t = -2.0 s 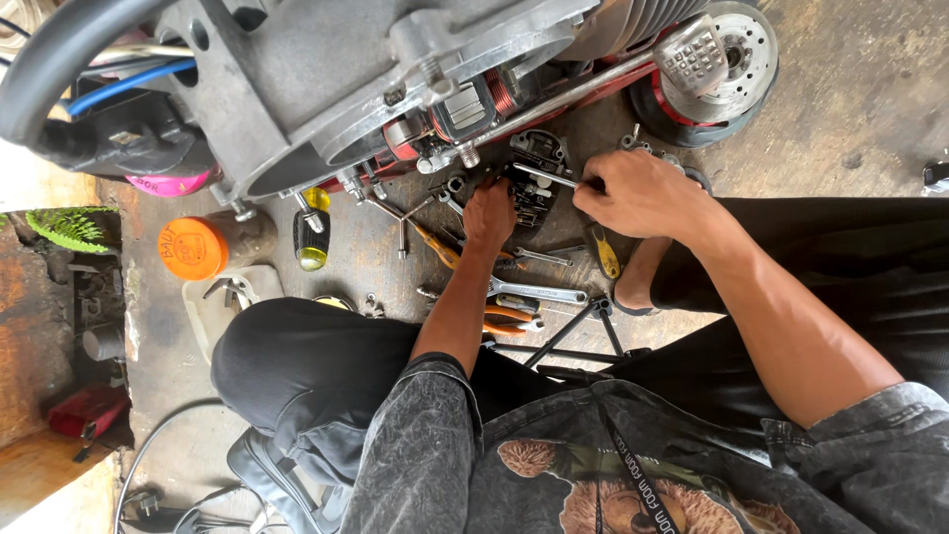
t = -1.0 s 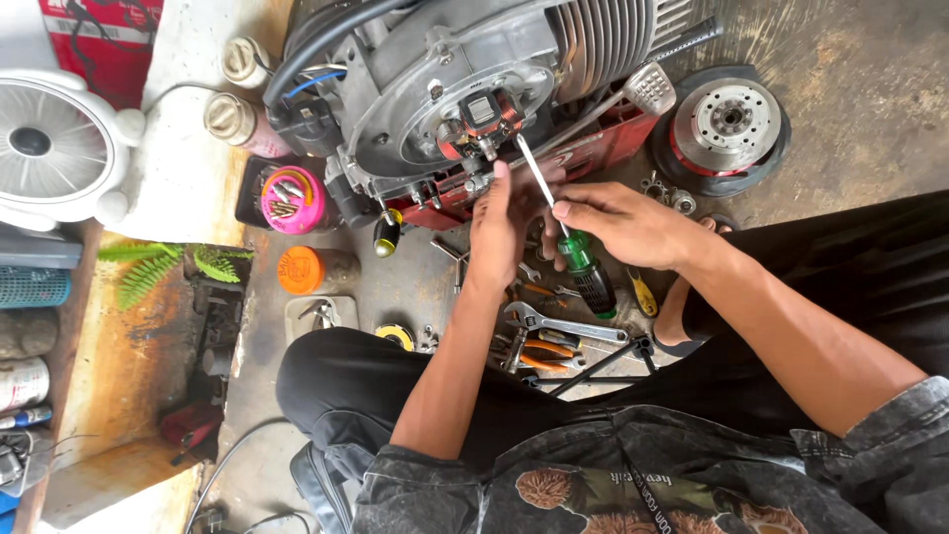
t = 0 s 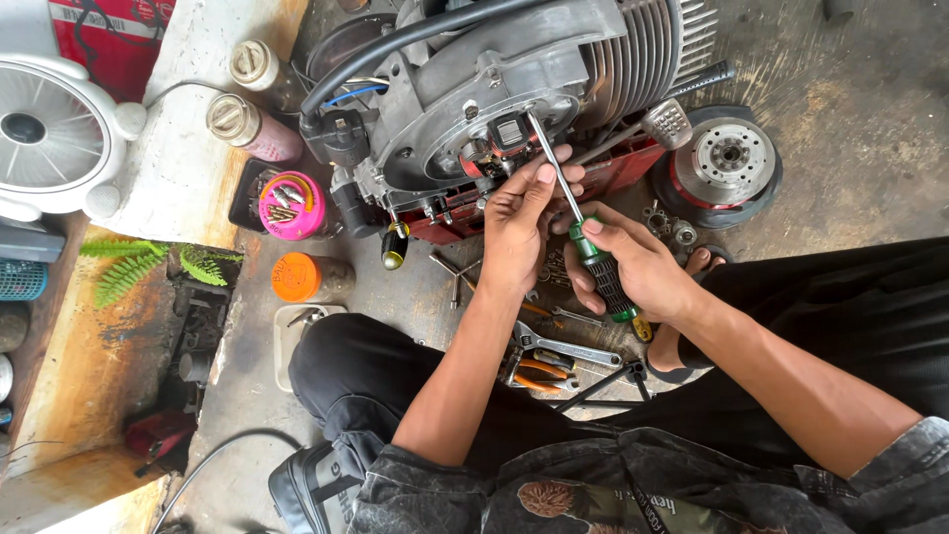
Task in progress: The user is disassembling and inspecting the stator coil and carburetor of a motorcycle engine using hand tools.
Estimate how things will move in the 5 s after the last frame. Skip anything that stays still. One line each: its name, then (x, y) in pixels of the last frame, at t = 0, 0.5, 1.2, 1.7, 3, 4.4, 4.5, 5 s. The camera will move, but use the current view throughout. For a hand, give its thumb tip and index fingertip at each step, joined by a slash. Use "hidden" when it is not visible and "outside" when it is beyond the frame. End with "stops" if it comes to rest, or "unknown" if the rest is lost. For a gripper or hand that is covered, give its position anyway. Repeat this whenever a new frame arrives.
left hand: (550, 170)/(563, 149) (554, 170)/(566, 149) (557, 161)/(562, 144) (552, 161)/(557, 148) (566, 166)/(571, 166) (554, 166)/(570, 153) stops
right hand: (589, 228)/(549, 224) (591, 225)/(550, 226) (606, 198)/(569, 253) (586, 197)/(553, 243) (567, 194)/(564, 199) stops

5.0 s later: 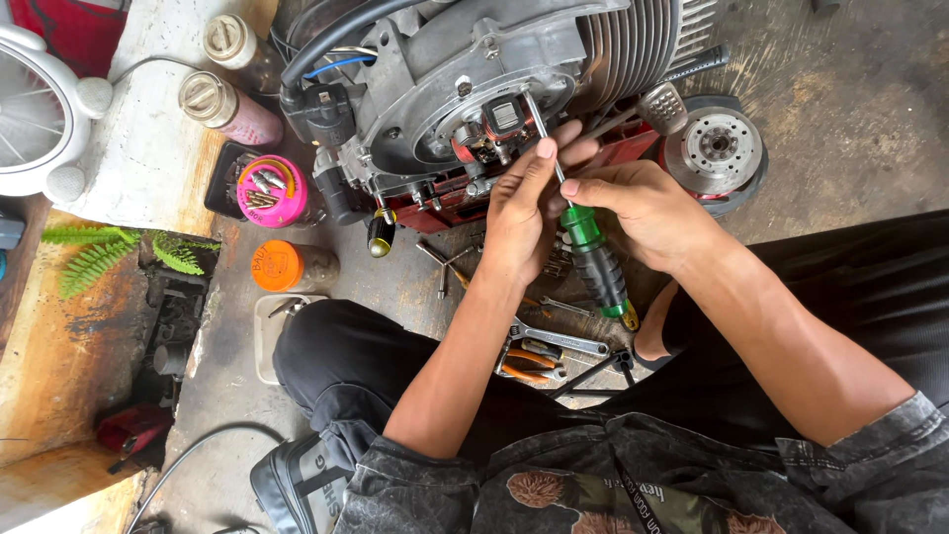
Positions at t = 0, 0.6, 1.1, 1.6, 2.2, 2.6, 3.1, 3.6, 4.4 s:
left hand: (550, 144)/(570, 130) (553, 147)/(566, 137) (545, 143)/(569, 131) (544, 144)/(571, 130) (540, 141)/(574, 119) (546, 139)/(569, 114) (541, 136)/(565, 118) (488, 183)/(496, 184) (493, 129)/(507, 90)
right hand: (565, 185)/(557, 184) (562, 182)/(557, 186) (561, 188)/(555, 189) (570, 179)/(566, 184) (551, 188)/(548, 189) (554, 182)/(550, 189) (549, 184)/(556, 196) (557, 188)/(561, 199) (552, 193)/(537, 139)

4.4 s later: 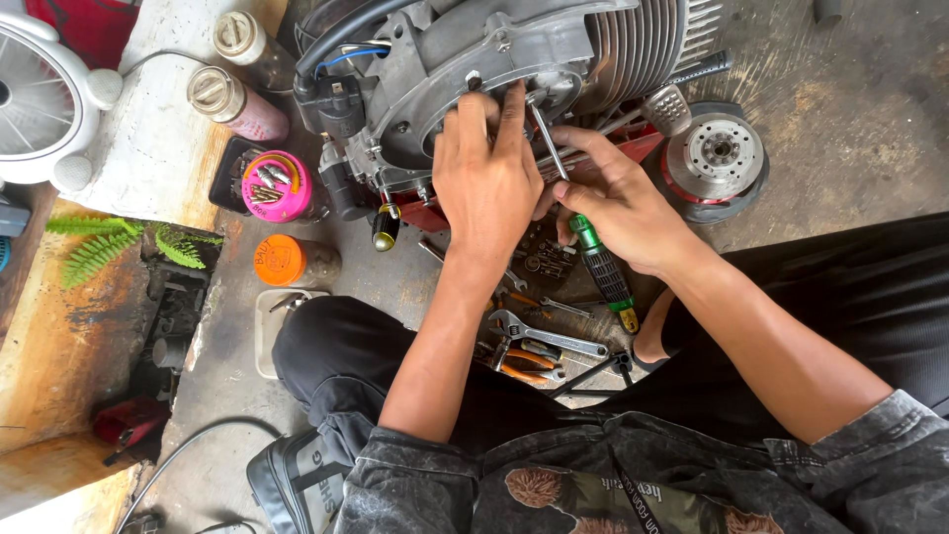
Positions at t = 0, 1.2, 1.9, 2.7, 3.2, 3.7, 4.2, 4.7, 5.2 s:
green and black handled screwdriver: (578, 218) (594, 211) (593, 216) (600, 184) (573, 174) (572, 187) (581, 212) (576, 206) (559, 211)
round stator plate with copper coils: hidden (518, 131) (520, 141) (517, 150) (513, 155) (517, 178) (521, 196) (515, 187) (507, 187)
left hand: (501, 127)/(516, 88) (499, 118)/(508, 92) (496, 129)/(490, 107) (497, 132)/(471, 111) (495, 140)/(446, 136) (498, 158)/(447, 145) (464, 135)/(477, 140) (490, 169)/(481, 153) (504, 177)/(463, 150)
right hand: (558, 191)/(544, 138) (584, 183)/(556, 101) (586, 191)/(561, 109) (555, 161)/(597, 78) (519, 174)/(546, 103) (523, 193)/(551, 120) (534, 218)/(566, 127) (532, 213)/(564, 118) (514, 210)/(532, 125)

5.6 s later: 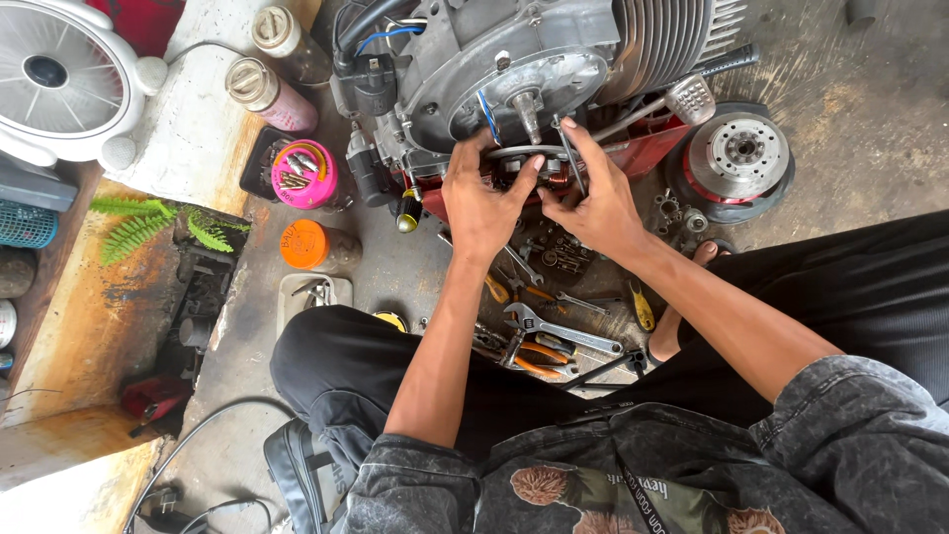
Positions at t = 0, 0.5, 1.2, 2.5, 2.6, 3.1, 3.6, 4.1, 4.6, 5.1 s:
green and black handled screwdriver: (583, 190) (585, 191) (594, 196) (608, 216) (608, 223) (651, 212) (660, 193) (655, 192) stops
left hand: (538, 160)/(494, 132) (546, 163)/(495, 130) (544, 169)/(493, 134) (547, 186)/(551, 154) (552, 189)/(559, 169) (558, 225)/(554, 219) (574, 246)/(570, 243) (568, 253)/(567, 243) (567, 259)/(564, 250) (556, 251)/(551, 241)
right hand: (541, 184)/(561, 102) (546, 179)/(564, 103) (559, 183)/(574, 115) (598, 223)/(576, 180) (595, 227)/(574, 184) (639, 222)/(629, 212) (651, 198)/(647, 194) (645, 196)/(639, 188) stops

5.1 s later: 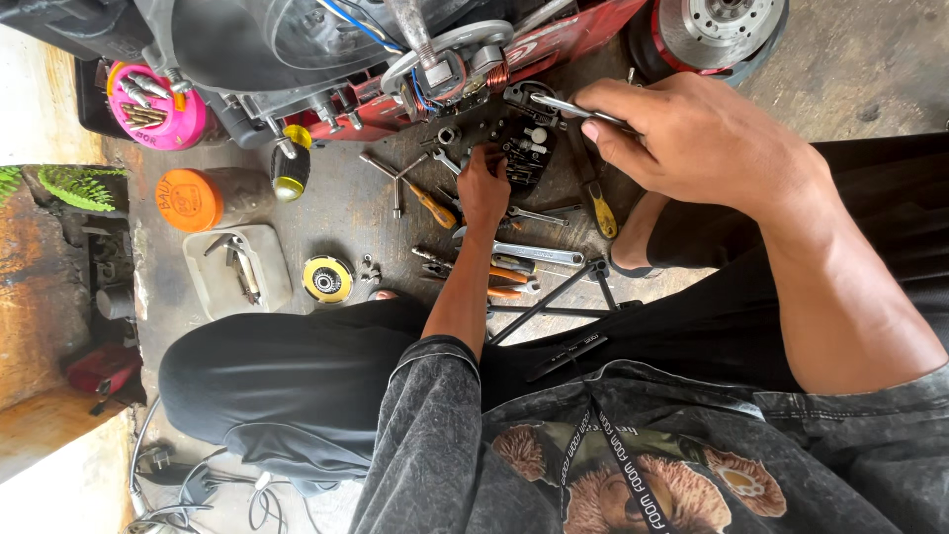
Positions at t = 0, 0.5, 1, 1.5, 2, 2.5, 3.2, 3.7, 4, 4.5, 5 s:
green and black handled screwdriver: (608, 120) (596, 130) (597, 127) (597, 124) (587, 123) (581, 121) (578, 125) (580, 125) (580, 128) (586, 116) (591, 115)
left hand: (503, 161)/(495, 148) (509, 163)/(502, 149) (516, 159)/(512, 142) (524, 161)/(517, 143) (470, 162)/(493, 150) (473, 163)/(491, 151) (476, 167)/(497, 157) (481, 167)/(500, 158) (482, 169)/(502, 159) (478, 170)/(500, 161) (505, 190)/(514, 149)
right hand: (593, 129)/(590, 117) (579, 141)/(571, 122) (579, 138)/(573, 119) (578, 136)/(575, 119) (575, 134)/(575, 122) (570, 131)/(575, 124) (565, 133)/(578, 129) (566, 135)/(564, 121) (565, 139)/(560, 123) (576, 129)/(584, 119) (580, 123)/(590, 123)

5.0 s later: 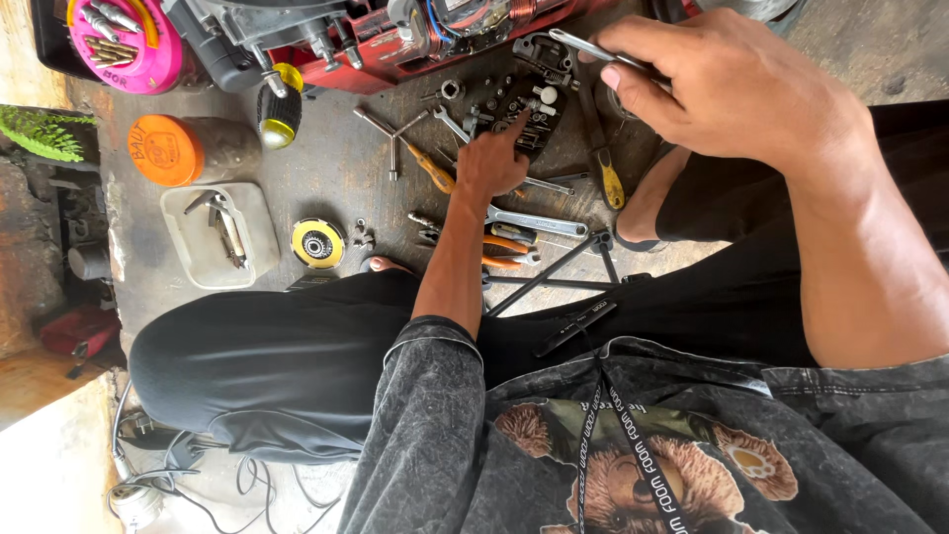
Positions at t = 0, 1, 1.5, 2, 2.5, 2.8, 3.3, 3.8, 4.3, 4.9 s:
green and black handled screwdriver: (630, 64) (625, 70) (613, 67) (614, 65) (614, 73) (613, 74) (537, 134) (400, 198) (389, 200) (385, 204)
left hand: (514, 155)/(524, 111) (531, 170)/(541, 117) (465, 153)/(479, 102) (483, 169)/(493, 125) (514, 177)/(539, 136) (521, 166)/(538, 125) (499, 189)/(533, 122) (407, 224)/(395, 195) (385, 222)/(374, 194) (375, 226)/(368, 196)
right hand: (616, 73)/(628, 74) (613, 79)/(604, 68) (609, 80)/(596, 66) (613, 79)/(603, 66) (612, 88)/(615, 82) (611, 89)/(603, 79) (536, 118)/(532, 115) (523, 118)/(503, 113) (585, 63)/(574, 62) (567, 102)/(512, 87)

